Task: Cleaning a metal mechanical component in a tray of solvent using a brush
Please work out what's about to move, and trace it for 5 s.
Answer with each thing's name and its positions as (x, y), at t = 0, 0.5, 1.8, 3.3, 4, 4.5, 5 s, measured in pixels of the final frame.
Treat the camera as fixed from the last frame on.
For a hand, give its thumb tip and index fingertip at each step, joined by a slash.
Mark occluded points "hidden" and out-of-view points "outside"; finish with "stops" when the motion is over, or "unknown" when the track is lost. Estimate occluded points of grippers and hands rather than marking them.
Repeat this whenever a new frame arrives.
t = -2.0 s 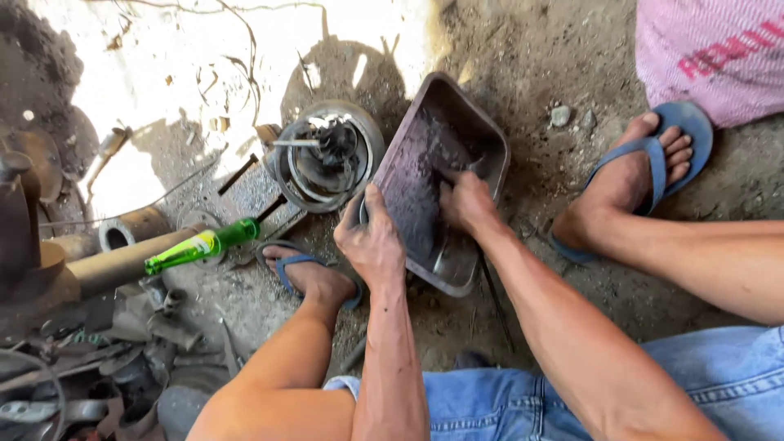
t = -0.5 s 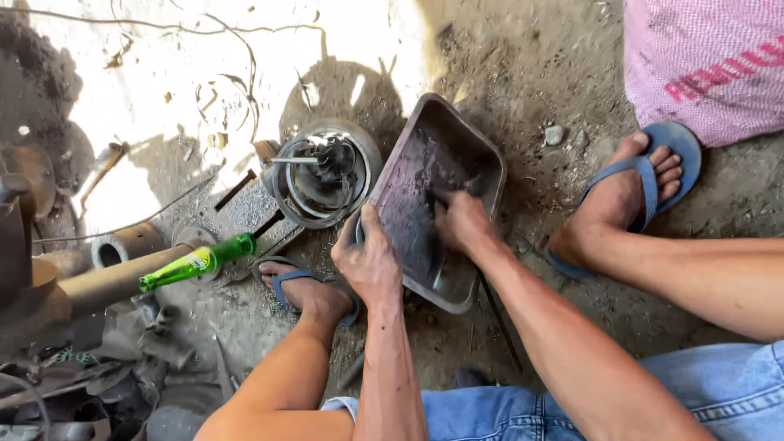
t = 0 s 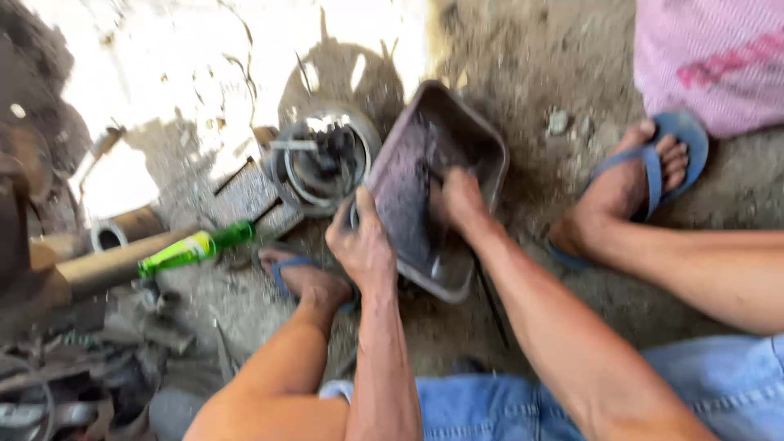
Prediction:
long thin metal blade: (483, 277) (488, 276) (493, 295) (490, 290) (485, 287) (482, 285) (489, 282)
right hand: (432, 181)/(430, 179) (437, 185)/(438, 183) (431, 206)/(429, 199) (433, 200)/(431, 192) (430, 196)/(429, 192) (421, 200)/(420, 199) (427, 190)/(427, 185)

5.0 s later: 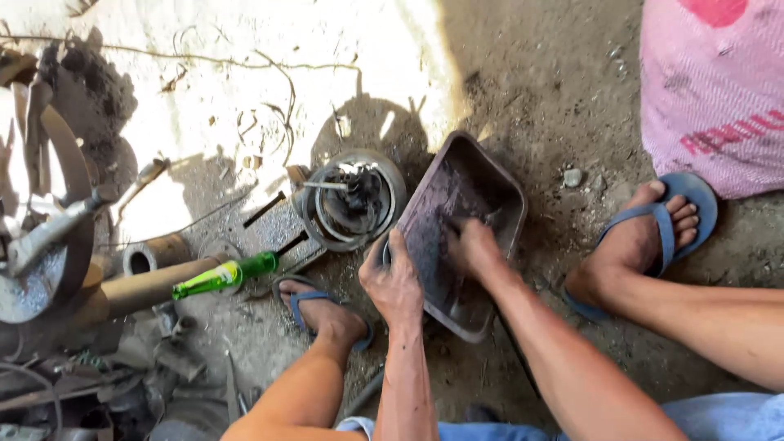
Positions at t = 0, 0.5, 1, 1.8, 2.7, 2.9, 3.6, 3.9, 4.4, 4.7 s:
long thin metal blade: (505, 326) (499, 313) (498, 287) (508, 307) (508, 292) (503, 302) (499, 276) (496, 282) (494, 275) (494, 271)
right hand: (446, 232)/(446, 227) (452, 222)/(457, 222) (463, 211)/(462, 213) (451, 215)/(454, 213) (464, 205)/(466, 204) (459, 211)/(461, 209) (457, 193)/(458, 189) (445, 190)/(448, 184) (441, 195)/(444, 193) (447, 196)/(450, 196)

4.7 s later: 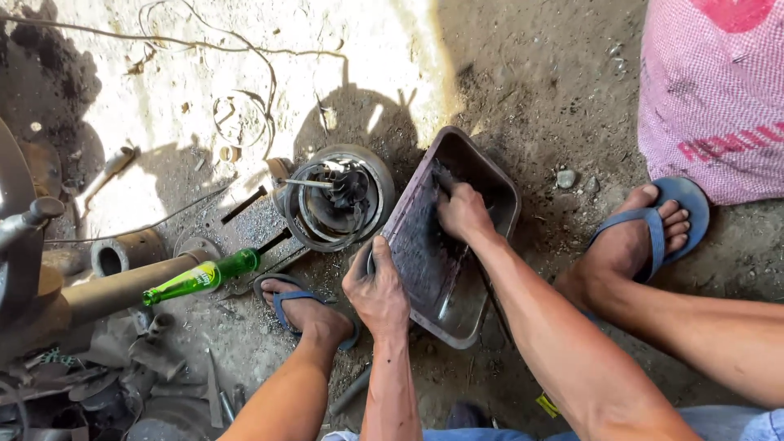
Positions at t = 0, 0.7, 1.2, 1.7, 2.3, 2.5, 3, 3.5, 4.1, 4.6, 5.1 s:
rectangular metal tray: (443, 236) (446, 235) (447, 235) (455, 231) (458, 219) stops
long thin metal blade: (483, 276) hidden hidden hidden (587, 189) (581, 182) (587, 183) (568, 157) (575, 152) (575, 160) (599, 140)
left hand: (376, 239)/(385, 238) (377, 234)/(385, 232) (384, 226)/(389, 230) (394, 210)/(402, 210) (399, 186)/(407, 181) (398, 186)/(409, 184) (399, 190)/(405, 188) stops
right hand: (436, 197)/(439, 197) (446, 188)/(450, 195) (468, 182)/(467, 188) (475, 168)/(472, 177) (499, 161)/(503, 159) (492, 159)/(494, 160) (488, 144)/(489, 152) (485, 151)/(488, 160) (480, 147)/(488, 151) (483, 148)/(485, 155) (510, 166)/(521, 168)

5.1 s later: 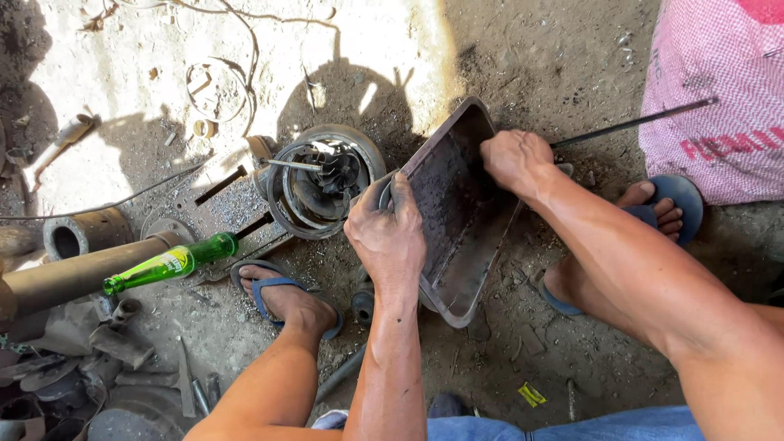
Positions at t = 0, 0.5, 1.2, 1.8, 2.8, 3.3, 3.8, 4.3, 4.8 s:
rectangular metal tray: (462, 212) (461, 220) (506, 80) (425, 247) (425, 240) (423, 244) (419, 247) (420, 242) (428, 239)
long thin metal blade: (600, 132) (629, 147) (667, 196) (539, 247) (452, 350) (462, 348) (472, 329) (476, 342) (482, 357)
left hand: (397, 179)/(405, 176) (408, 215)/(411, 188) (527, 162)/(563, 126) (375, 255)/(363, 216) (367, 255)/(361, 247) (369, 260)/(365, 251) (364, 261)/(361, 254) (361, 257)/(358, 249) (379, 247)/(376, 240)
right hand: (507, 154)/(518, 157) (523, 155)/(527, 167) (571, 156)/(577, 149) (496, 160)/(502, 163) (406, 272)/(400, 266) (417, 272)/(413, 257) (418, 255)/(415, 241) (425, 242)/(424, 234) (416, 264)/(414, 249)

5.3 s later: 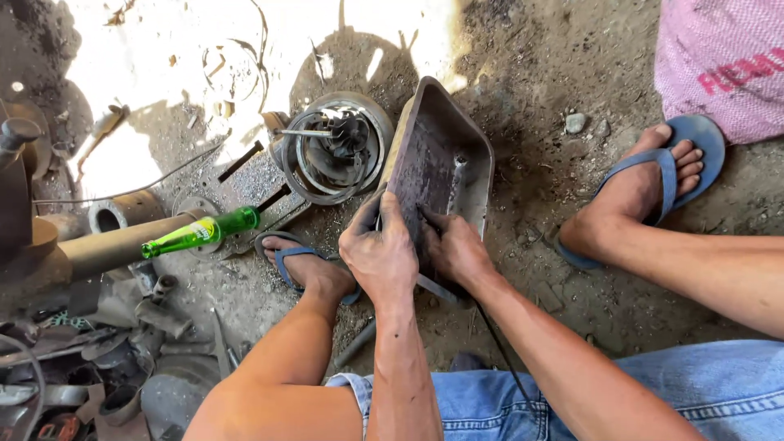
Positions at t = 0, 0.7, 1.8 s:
rectangular metal tray: (441, 181) (441, 171) (441, 165)
long thin metal blade: (484, 316) (489, 296) (499, 288)
left hand: (389, 196)/(386, 190) (387, 185)/(387, 181) (381, 173)/(384, 173)
right hand: (424, 229)/(421, 214) (435, 203)/(427, 185) (444, 200)/(437, 178)

